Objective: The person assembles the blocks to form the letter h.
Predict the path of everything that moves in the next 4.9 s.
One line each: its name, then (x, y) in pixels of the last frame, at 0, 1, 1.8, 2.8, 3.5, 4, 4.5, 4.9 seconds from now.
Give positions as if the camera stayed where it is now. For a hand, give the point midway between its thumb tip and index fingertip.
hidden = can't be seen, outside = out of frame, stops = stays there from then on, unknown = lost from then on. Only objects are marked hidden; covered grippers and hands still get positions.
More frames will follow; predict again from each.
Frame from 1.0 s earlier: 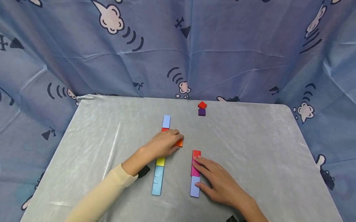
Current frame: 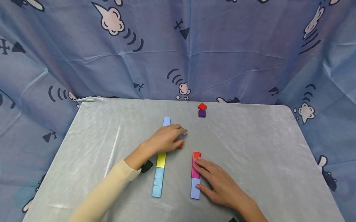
purple square block: (202, 114) (202, 114) hidden (195, 123) (190, 133) (189, 142) (187, 145) (186, 145)
left hand: (191, 137) (209, 118) (210, 120) (202, 124) (198, 132) (198, 141) (196, 144) (195, 145)

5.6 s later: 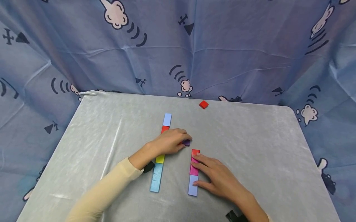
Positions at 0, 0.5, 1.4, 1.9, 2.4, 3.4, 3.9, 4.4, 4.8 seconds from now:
red square block: (204, 105) (204, 105) (204, 105) (204, 105) (201, 110) (197, 119) (196, 124) (198, 140) (198, 143)
left hand: (195, 143) (194, 142) (202, 127) (209, 112) (213, 107) (204, 121) (205, 126) (206, 140) (205, 143)

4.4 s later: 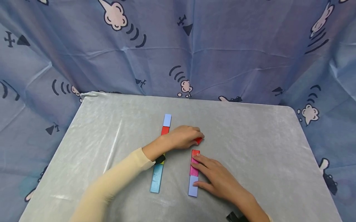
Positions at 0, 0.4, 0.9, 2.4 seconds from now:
red square block: (198, 141) (198, 143) (197, 146) (196, 148)
left hand: (206, 141) (205, 144) (204, 146) (203, 147)

